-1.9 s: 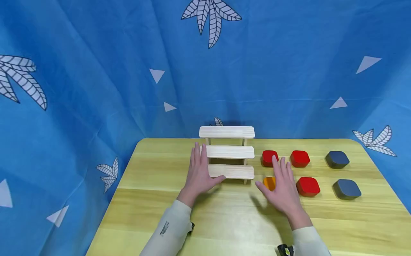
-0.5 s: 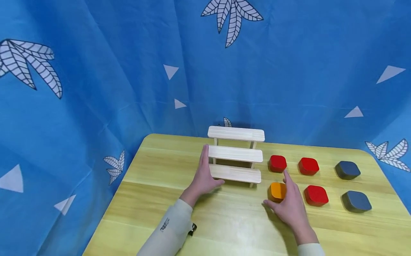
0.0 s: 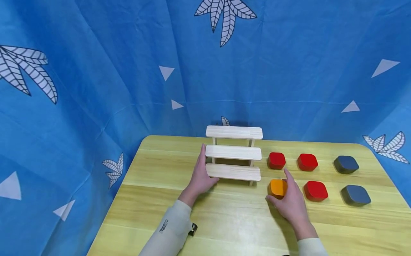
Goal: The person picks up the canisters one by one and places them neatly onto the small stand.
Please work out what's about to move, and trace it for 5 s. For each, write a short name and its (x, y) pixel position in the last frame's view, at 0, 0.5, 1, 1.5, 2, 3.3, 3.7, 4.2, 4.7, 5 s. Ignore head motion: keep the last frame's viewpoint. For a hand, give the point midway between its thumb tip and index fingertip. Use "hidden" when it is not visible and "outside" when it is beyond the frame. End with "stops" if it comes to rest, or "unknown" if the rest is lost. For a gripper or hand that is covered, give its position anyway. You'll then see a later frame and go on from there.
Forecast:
orange canister: (277, 188) (277, 188) (279, 187) (279, 185) (279, 182) (257, 183) (252, 181) (244, 179) (240, 176) (239, 175)
right hand: (277, 182) (279, 181) (280, 181) (280, 179) (279, 176) (258, 178) (252, 177) (245, 175) (240, 172) (238, 171)

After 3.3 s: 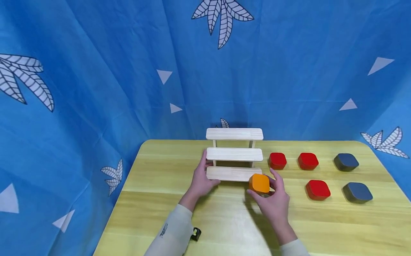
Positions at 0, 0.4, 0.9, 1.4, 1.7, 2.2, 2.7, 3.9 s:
orange canister: (259, 184) (254, 183) (247, 181) (243, 178) (241, 177) (236, 175) (232, 174) (224, 173)
right hand: (260, 179) (254, 179) (247, 176) (242, 173) (240, 173) (235, 171) (233, 169) (225, 167)

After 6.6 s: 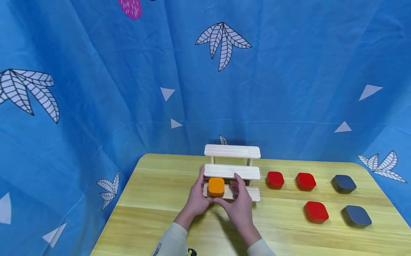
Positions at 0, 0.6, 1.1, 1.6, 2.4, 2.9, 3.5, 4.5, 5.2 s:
right hand: (225, 184) (235, 186) (241, 188) (250, 190) (264, 190) (272, 190) (282, 192) (305, 201) (316, 206)

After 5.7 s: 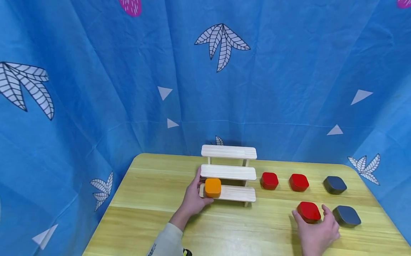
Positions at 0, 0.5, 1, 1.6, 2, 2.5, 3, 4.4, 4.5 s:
red canister: (308, 212) (308, 212) (308, 212) (308, 211) (308, 211) (307, 210) (306, 208) (297, 202) (296, 201)
right hand: (311, 207) (309, 207) (310, 207) (311, 207) (310, 206) (309, 205) (308, 203) (299, 197) (297, 196)

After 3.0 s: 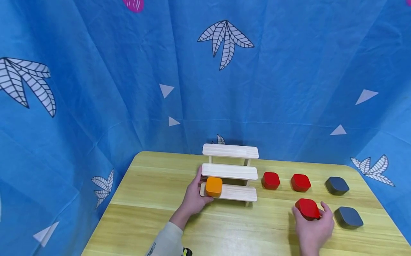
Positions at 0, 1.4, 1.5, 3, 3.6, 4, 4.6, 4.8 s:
red canister: (308, 209) (299, 203) (297, 202) (278, 194) (271, 194) (266, 194) (258, 194) (256, 193)
right hand: (310, 203) (301, 197) (299, 197) (279, 189) (271, 189) (266, 189) (259, 189) (256, 188)

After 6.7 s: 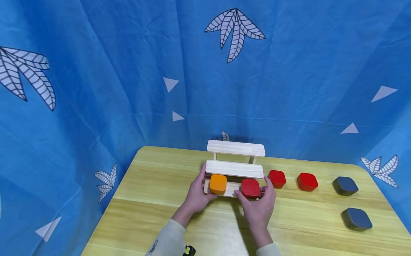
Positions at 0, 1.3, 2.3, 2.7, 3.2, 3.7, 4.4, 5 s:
right hand: (251, 182) (253, 187) (271, 195) (282, 196) (292, 199) (301, 203) (317, 208) (330, 212)

